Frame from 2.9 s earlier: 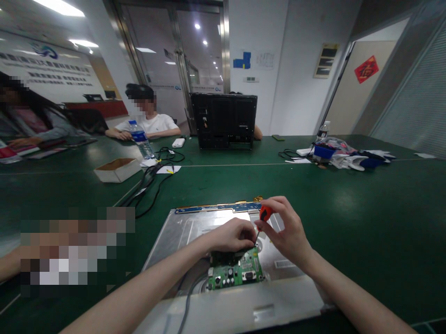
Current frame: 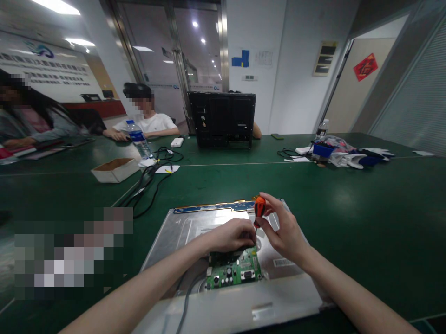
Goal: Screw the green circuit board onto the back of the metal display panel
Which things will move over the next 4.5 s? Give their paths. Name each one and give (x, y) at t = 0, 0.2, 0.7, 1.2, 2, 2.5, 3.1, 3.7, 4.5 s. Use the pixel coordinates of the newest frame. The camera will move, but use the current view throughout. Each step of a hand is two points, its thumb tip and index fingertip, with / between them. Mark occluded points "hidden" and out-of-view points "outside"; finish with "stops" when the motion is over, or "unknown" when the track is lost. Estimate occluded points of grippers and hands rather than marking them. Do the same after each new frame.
orange-handled screwdriver: (259, 212) (261, 214) (262, 214) (262, 213) (261, 213) (260, 212) (261, 213) (268, 209) (268, 208)
left hand: (251, 245)/(254, 246) (251, 246)/(253, 246) (252, 246)/(257, 248) (252, 246)/(253, 245) (252, 245)/(254, 247) (252, 245)/(254, 247) (253, 245)/(253, 246) (248, 228)/(249, 229) (220, 227)/(221, 231)
right hand: (261, 219)/(259, 196) (259, 218)/(262, 199) (261, 218)/(258, 197) (264, 217)/(260, 194) (261, 217)/(260, 195) (261, 217)/(258, 195) (260, 216)/(260, 194) (265, 213)/(269, 191) (265, 212)/(267, 191)

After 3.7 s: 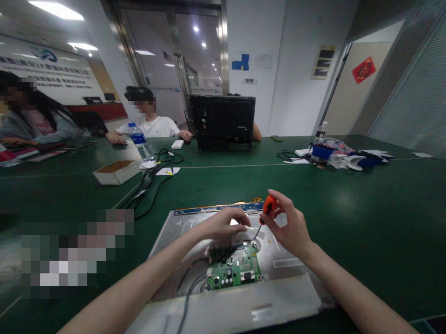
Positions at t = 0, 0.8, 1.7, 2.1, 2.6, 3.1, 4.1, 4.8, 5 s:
orange-handled screwdriver: (267, 210) (267, 209) (271, 212) (273, 213) (272, 225) (269, 232) (268, 241) (271, 249) (270, 252)
left hand: (248, 229)/(248, 230) (220, 228)/(221, 232) (251, 273)/(259, 278) (253, 272)/(260, 281) (267, 307)/(271, 309) (271, 322)/(273, 302) (269, 317)/(272, 301) (270, 320)/(268, 291) (270, 321)/(268, 289)
right hand: (264, 214)/(268, 193) (264, 213)/(266, 192) (267, 217)/(271, 194) (269, 218)/(273, 195) (266, 229)/(268, 206) (264, 235)/(265, 213) (263, 243)/(262, 223) (263, 250)/(260, 232) (264, 257)/(259, 234)

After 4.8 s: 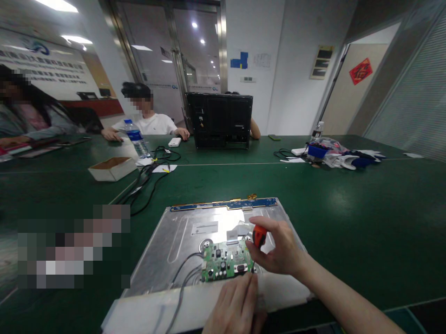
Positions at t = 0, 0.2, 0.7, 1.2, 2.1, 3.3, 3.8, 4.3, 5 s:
right hand: (252, 240)/(248, 224) (253, 246)/(248, 225) (255, 246)/(248, 225) (261, 250)/(249, 228) (257, 243)/(249, 227) (260, 248)/(250, 224) (251, 243)/(247, 226) (258, 244)/(249, 223) (259, 245)/(248, 225)

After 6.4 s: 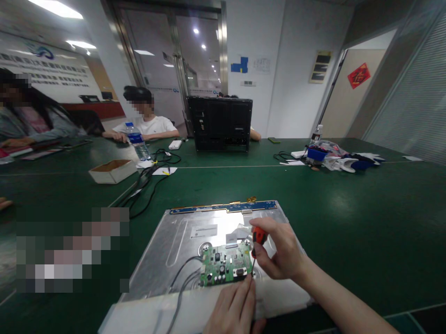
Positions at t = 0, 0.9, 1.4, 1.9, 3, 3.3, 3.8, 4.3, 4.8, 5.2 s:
orange-handled screwdriver: (259, 239) (261, 243) (258, 242) (261, 245) (262, 243) (266, 247) (263, 244) (262, 245) (263, 246) (260, 245)
right hand: (261, 245)/(251, 227) (254, 242)/(249, 230) (262, 249)/(248, 229) (253, 250)/(248, 232) (264, 247)/(252, 234) (256, 245)/(255, 238) (260, 246)/(252, 235) (263, 254)/(249, 237) (256, 247)/(249, 235) (262, 254)/(246, 230)

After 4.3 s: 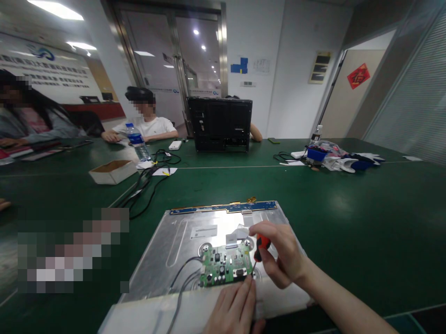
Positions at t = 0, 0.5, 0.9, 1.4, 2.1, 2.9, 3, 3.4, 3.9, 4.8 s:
right hand: (263, 254)/(249, 238) (256, 247)/(249, 235) (262, 255)/(246, 230) (252, 247)/(245, 232) (252, 247)/(247, 231) (250, 249)/(245, 233) (251, 251)/(245, 232) (257, 247)/(246, 231) (259, 254)/(245, 230) (251, 252)/(246, 234)

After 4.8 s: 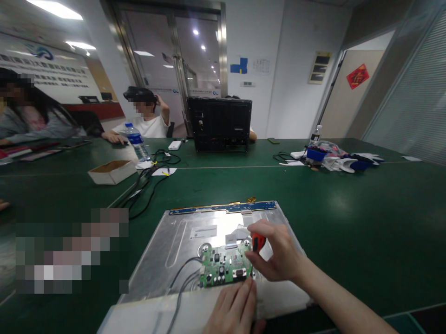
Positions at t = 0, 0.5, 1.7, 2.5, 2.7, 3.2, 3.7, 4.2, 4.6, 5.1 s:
right hand: (250, 252)/(246, 234) (249, 245)/(247, 238) (258, 250)/(246, 231) (250, 248)/(244, 234) (244, 263)/(245, 239) (252, 248)/(252, 228) (249, 255)/(251, 241) (261, 245)/(250, 231) (251, 244)/(248, 234) (254, 245)/(254, 238)

